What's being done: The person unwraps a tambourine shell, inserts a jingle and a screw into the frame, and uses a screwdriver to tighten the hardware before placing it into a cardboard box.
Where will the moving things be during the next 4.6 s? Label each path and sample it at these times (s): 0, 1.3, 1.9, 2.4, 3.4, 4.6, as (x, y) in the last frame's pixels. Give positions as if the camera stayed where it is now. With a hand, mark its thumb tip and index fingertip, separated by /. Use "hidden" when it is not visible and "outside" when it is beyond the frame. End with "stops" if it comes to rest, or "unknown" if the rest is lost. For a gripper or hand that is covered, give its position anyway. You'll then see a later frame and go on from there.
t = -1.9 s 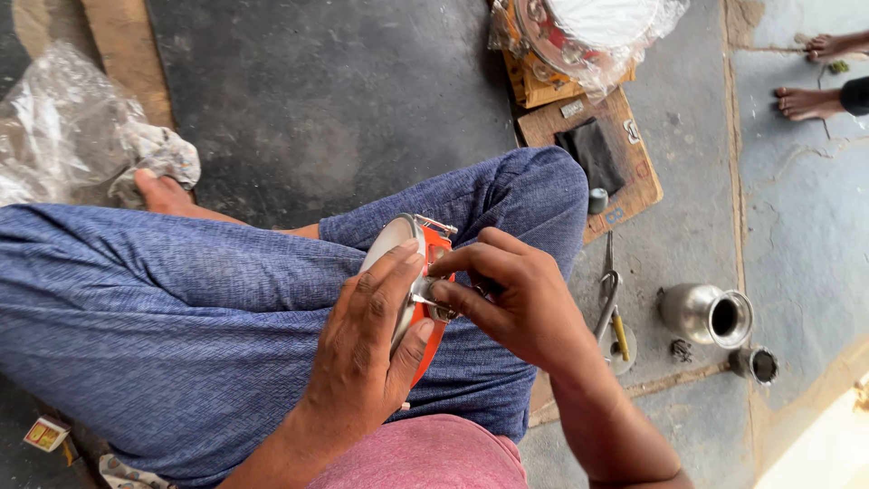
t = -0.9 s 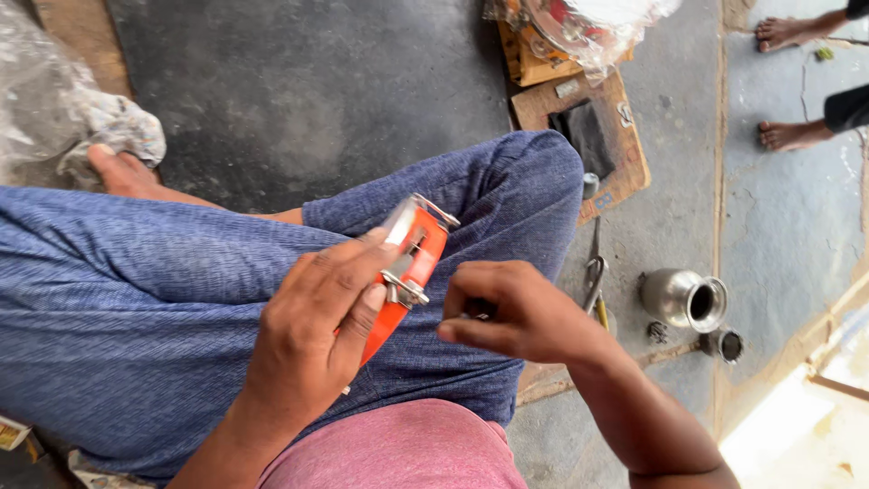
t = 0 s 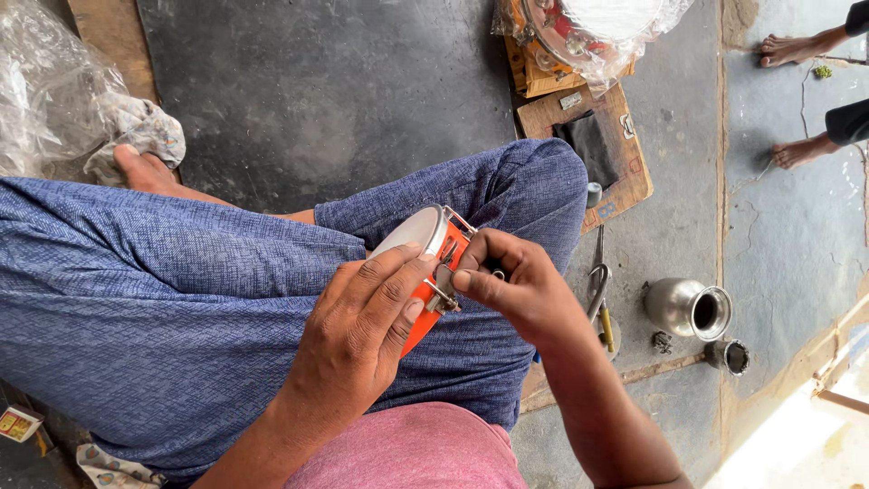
small orange tambourine: (418, 276) (404, 282) (411, 263) (399, 255) (405, 245) (416, 249)
small metal tuning key: (443, 281) (317, 131) (287, 166) stops
metal socket tuning key with flat grip: (497, 276) hidden (469, 268) (461, 275) (456, 251) (466, 269)
left hand: (422, 306)/(428, 258) (308, 139)/(288, 124) (420, 297)/(402, 202) (408, 295)/(369, 219) (422, 286)/(372, 213) (421, 298)/(391, 235)
right hand: (457, 283)/(470, 283) (453, 282)/(465, 268) (449, 285)/(452, 259) (475, 285)/(484, 272) (461, 260)/(479, 246) (477, 278)/(488, 271)

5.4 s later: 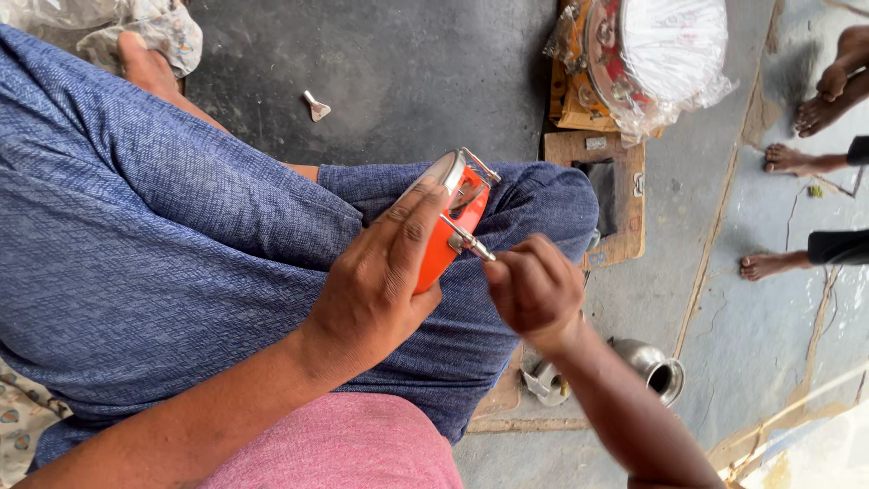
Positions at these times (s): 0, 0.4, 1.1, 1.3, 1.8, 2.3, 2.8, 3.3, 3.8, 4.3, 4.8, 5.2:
metal socket tuning key with flat grip: (483, 253) (486, 255) (480, 257) (480, 249) (423, 320) (485, 253) (481, 249) (483, 249) (482, 252) (486, 252) (458, 290) (417, 331)
left hand: (432, 267)/(436, 186) (424, 266)/(428, 181) (421, 266)/(425, 184) (424, 267)/(423, 188) (448, 246)/(445, 142) (415, 252)/(424, 159) (426, 260)/(427, 172) (427, 256)/(425, 171) (423, 262)/(423, 173) (423, 263)/(424, 179) (430, 288)/(412, 208) (446, 254)/(443, 157)
right hand: (488, 260)/(497, 259) (502, 282)/(497, 255) (474, 269)/(499, 243) (500, 250)/(488, 279) (433, 317)/(428, 337) (486, 262)/(490, 247) (481, 254)/(491, 247) (485, 267)/(497, 247) (483, 265)/(496, 251) (488, 268)/(502, 251) (470, 297)/(468, 310) (416, 338)/(426, 340)

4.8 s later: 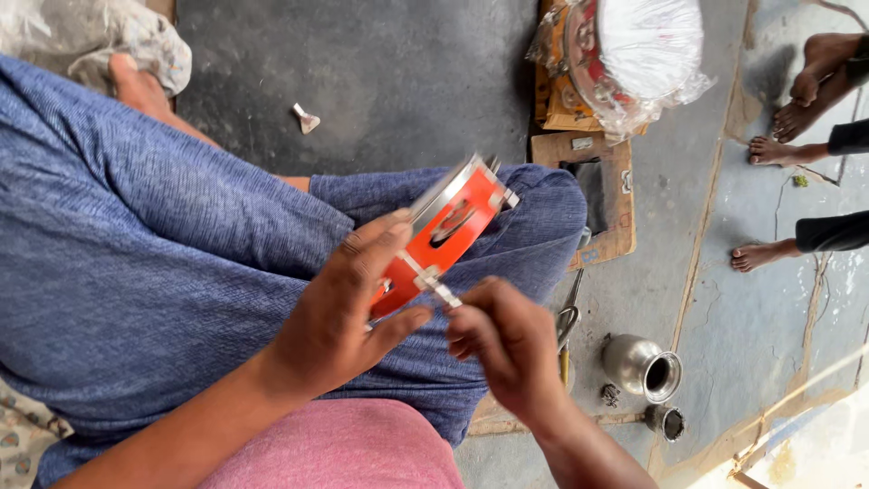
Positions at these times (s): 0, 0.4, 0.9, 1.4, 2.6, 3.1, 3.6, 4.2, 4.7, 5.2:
small orange tambourine: (434, 238) (442, 227) (427, 215) (426, 202) (424, 210) (435, 212) (427, 217) (420, 220) (426, 219) (433, 221)
metal socket tuning key with flat grip: (449, 299) (409, 340) (472, 253) (465, 232) (464, 250) (419, 316) (407, 330) (469, 249) (469, 240) (474, 246)
left hand: (422, 298)/(403, 219) (437, 263)/(432, 167) (414, 254)/(409, 165) (416, 249)/(407, 163) (417, 258)/(400, 179) (434, 247)/(426, 143) (420, 258)/(409, 168) (409, 267)/(401, 178) (416, 267)/(406, 174) (420, 273)/(409, 179)
right hand: (462, 305)/(459, 318) (408, 347)/(418, 349) (475, 263)/(484, 257) (469, 240)/(480, 240) (481, 233)/(468, 275) (426, 317)/(426, 335) (410, 340)/(413, 344) (470, 256)/(479, 244) (475, 253)/(482, 244) (494, 246)/(491, 251)

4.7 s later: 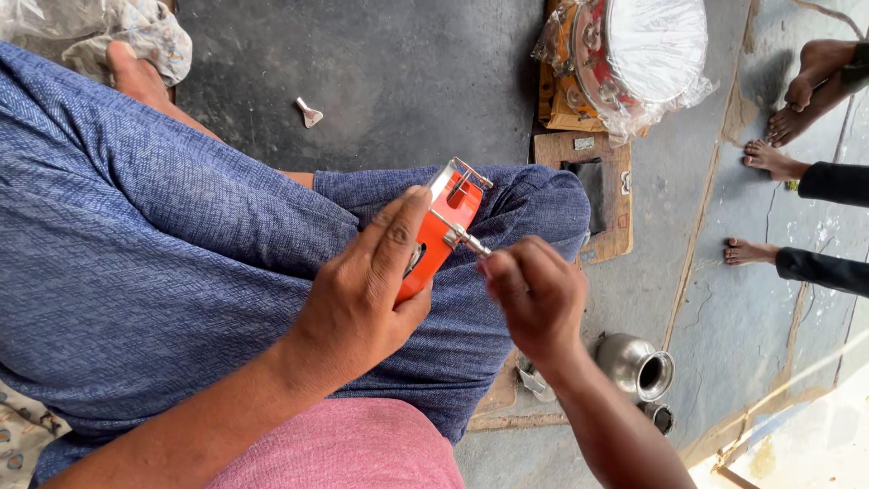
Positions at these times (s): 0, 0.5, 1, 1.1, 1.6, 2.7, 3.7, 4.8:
small orange tambourine: (437, 231) (444, 233) (445, 234) (438, 230) (437, 226) (437, 235) (446, 247) (448, 251)
metal socket tuning key with flat grip: (478, 249) (484, 256) (481, 255) (482, 259) (478, 249) (481, 264) (489, 282) (487, 283)
left hand: (426, 278)/(417, 187) (429, 284)/(421, 192) (428, 284)/(420, 198) (428, 284)/(418, 199) (426, 282)/(416, 199) (440, 274)/(428, 182) (442, 295)/(433, 211) (438, 295)/(434, 212)
right hand: (485, 262)/(492, 252) (505, 257)/(500, 260) (498, 257)/(500, 256) (505, 242)/(493, 274) (502, 239)/(488, 279) (488, 276)/(490, 264) (486, 310)/(505, 281) (492, 292)/(503, 287)

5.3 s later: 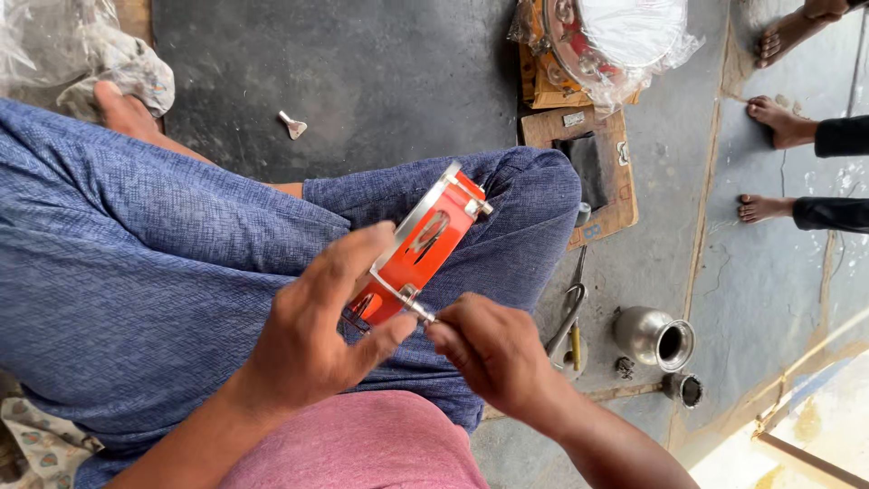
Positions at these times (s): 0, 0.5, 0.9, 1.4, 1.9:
small orange tambourine: (417, 249) (427, 232) (420, 233) stops
metal socket tuning key with flat grip: (425, 316) (410, 343) (473, 258) (466, 252) (466, 237)
left hand: (424, 315)/(384, 218) (427, 260)/(407, 166) (411, 277)/(397, 179) (417, 283)/(397, 186) (417, 276)/(390, 183)
right hand: (437, 327)/(446, 324) (425, 367)/(440, 366) (475, 279)/(485, 272) (467, 259)/(479, 245) (465, 250)/(480, 234)

